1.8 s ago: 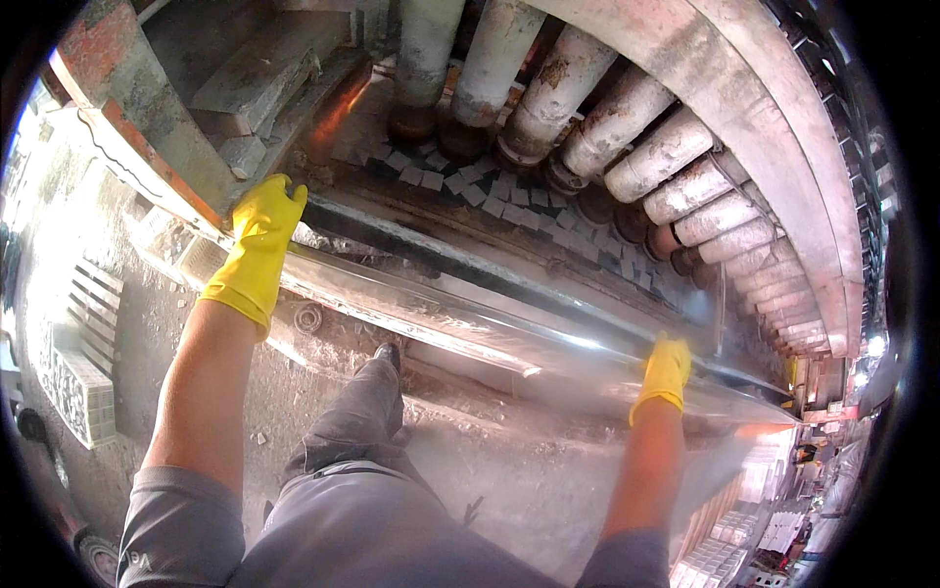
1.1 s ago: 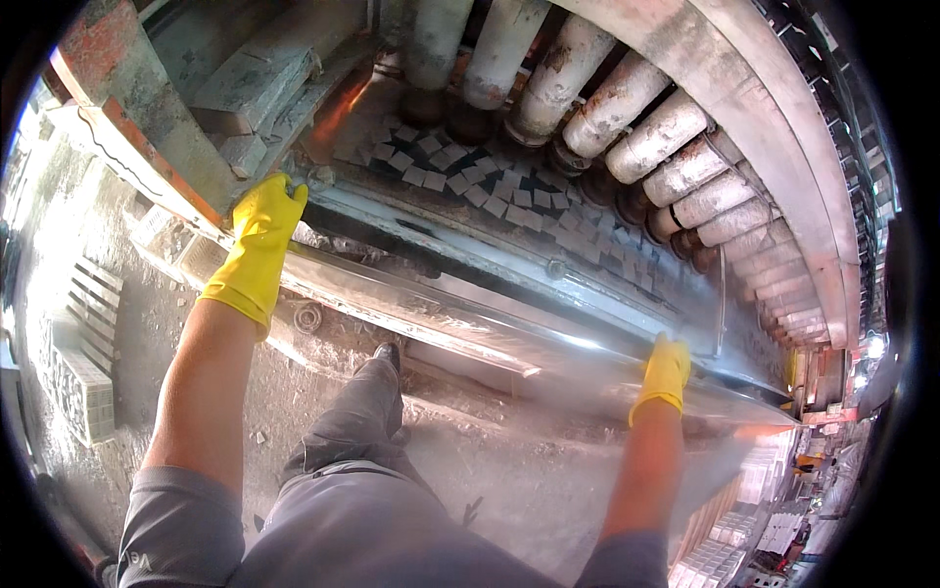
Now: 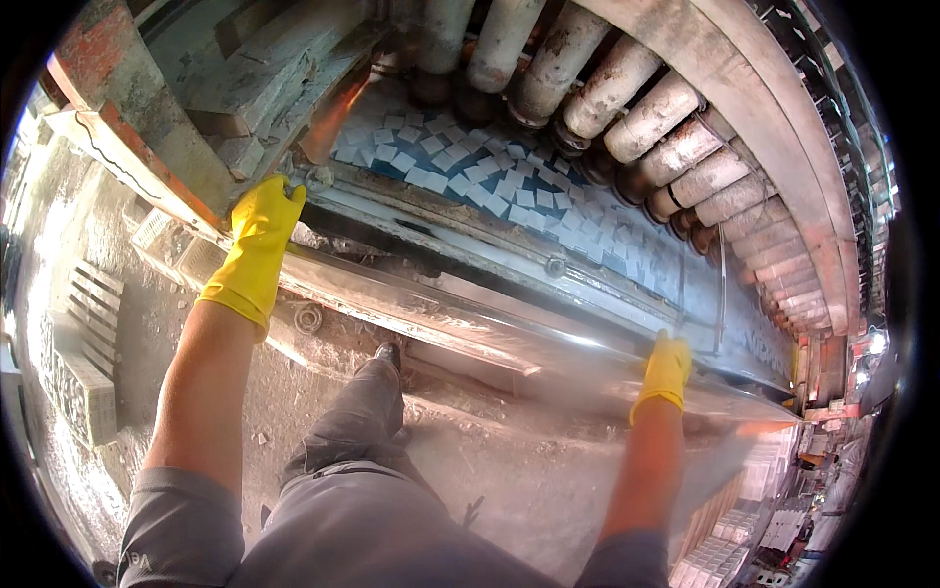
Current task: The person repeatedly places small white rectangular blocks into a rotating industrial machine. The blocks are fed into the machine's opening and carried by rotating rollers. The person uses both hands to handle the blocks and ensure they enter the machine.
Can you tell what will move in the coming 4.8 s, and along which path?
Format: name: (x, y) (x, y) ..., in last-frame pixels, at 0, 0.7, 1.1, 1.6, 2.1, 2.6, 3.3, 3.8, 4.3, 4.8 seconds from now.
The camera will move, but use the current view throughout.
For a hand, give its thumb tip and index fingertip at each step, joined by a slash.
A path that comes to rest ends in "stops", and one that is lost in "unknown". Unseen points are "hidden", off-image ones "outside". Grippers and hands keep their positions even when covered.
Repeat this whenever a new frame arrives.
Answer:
left hand: (301, 188)/(284, 185) (323, 148)/(305, 145) (327, 143)/(308, 141) (346, 120)/(326, 119) (352, 102)/(334, 103) (351, 105)/(334, 108) (333, 132)/(315, 132) (322, 146)/(305, 141) (312, 168)/(296, 165) (306, 183)/(290, 179)
right hand: (664, 334)/(670, 346) (668, 294)/(674, 309) (670, 286)/(679, 300) (665, 284)/(676, 290) (668, 251)/(679, 265) (670, 247)/(681, 263) (670, 278)/(679, 294) (670, 286)/(677, 302) (668, 309)/(673, 323) (665, 326)/(673, 338)

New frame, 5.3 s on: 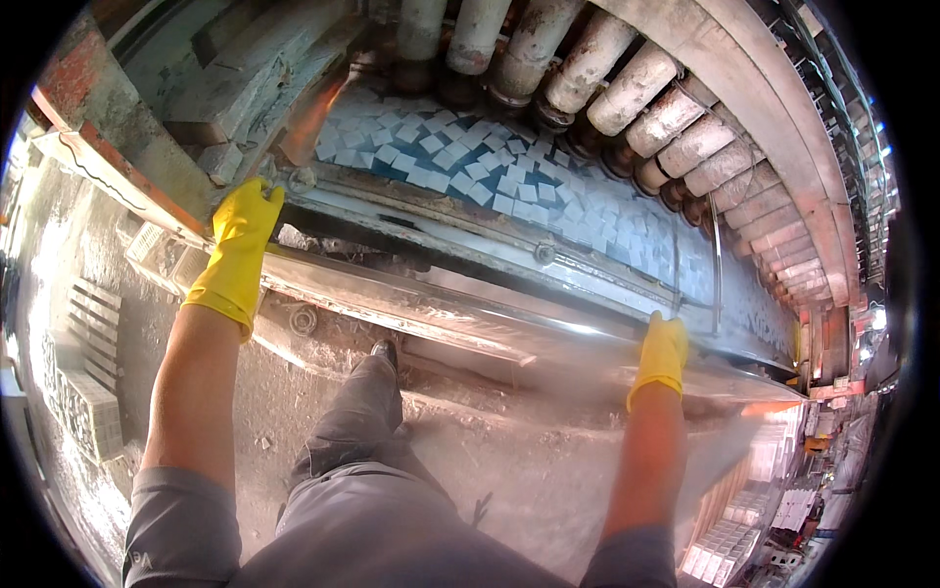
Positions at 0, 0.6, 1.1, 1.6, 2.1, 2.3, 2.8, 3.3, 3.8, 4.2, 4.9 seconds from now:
left hand: (280, 190)/(265, 187) (290, 153)/(275, 154) (293, 146)/(277, 145) (308, 124)/(291, 123) (319, 107)/(303, 110) (323, 101)/(305, 103) (327, 93)/(310, 96) (318, 107)/(301, 109) (308, 125)/(291, 126) (305, 130)/(287, 130) (286, 167)/(269, 165)
right hand: (659, 315)/(667, 328) (661, 278)/(667, 293) (661, 270)/(667, 286) (662, 250)/(674, 265) (661, 232)/(673, 247) (661, 228)/(674, 243) (660, 216)/(673, 231) (662, 234)/(675, 248) (662, 251)/(674, 264) (662, 259)/(671, 273) (659, 293)/(666, 307)

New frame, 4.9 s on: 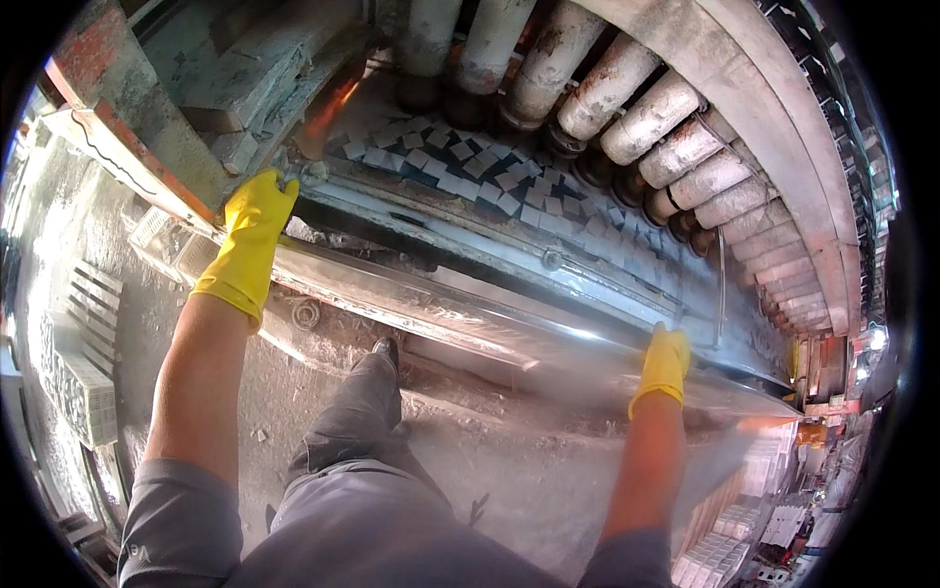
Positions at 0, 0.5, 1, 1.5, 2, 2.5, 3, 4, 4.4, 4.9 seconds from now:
left hand: (293, 183)/(276, 178) (287, 195)/(272, 190) (286, 196)/(270, 191) (303, 166)/(286, 162) (315, 147)/(295, 142) (321, 134)/(303, 132) (335, 111)/(318, 113) (327, 119)/(307, 120) (338, 158)/(325, 145) (362, 122)/(354, 112)
right hand: (661, 326)/(667, 339) (660, 339)/(666, 350) (659, 338)/(663, 350) (664, 311)/(669, 324) (665, 294)/(675, 307) (667, 280)/(678, 295) (666, 257)/(675, 272) (668, 276)/(677, 288) (667, 287)/(678, 299) (637, 285)/(648, 297)

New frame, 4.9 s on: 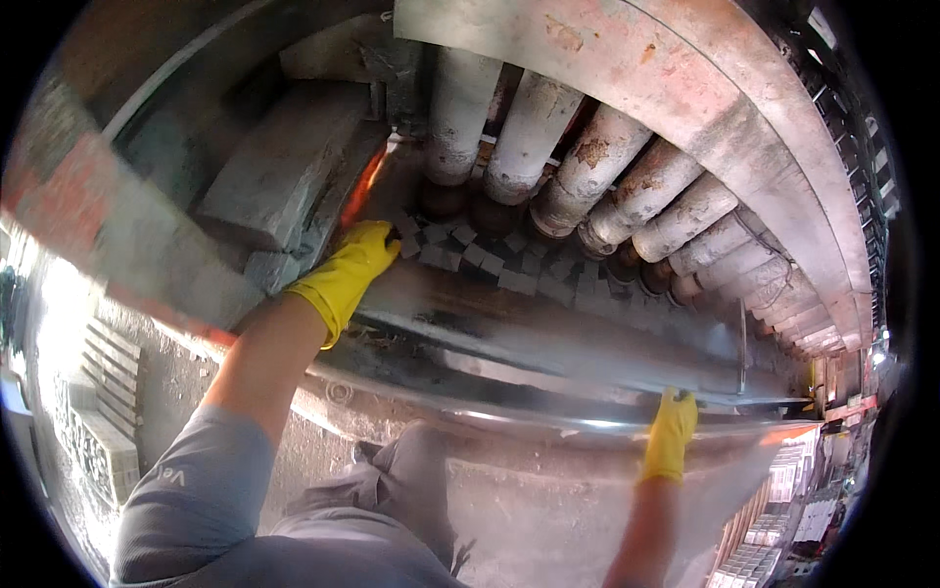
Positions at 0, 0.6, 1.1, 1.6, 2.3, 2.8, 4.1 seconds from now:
small white rectangular block: hidden hidden (370, 190) (362, 221) (379, 258) (387, 241) hidden
left hand: (396, 244)/(386, 230) (370, 195)/(362, 182) (372, 181)/(365, 175) (361, 217)/(355, 218) (377, 266)/(372, 265) (388, 252)/(386, 246) (396, 235)/(392, 219)
right hand: (672, 385)/(681, 391) (669, 440)/(681, 439) (668, 462)/(679, 460) (666, 459)/(677, 457) (675, 401)/(686, 406) (675, 390)/(687, 395) (683, 331)/(694, 340)

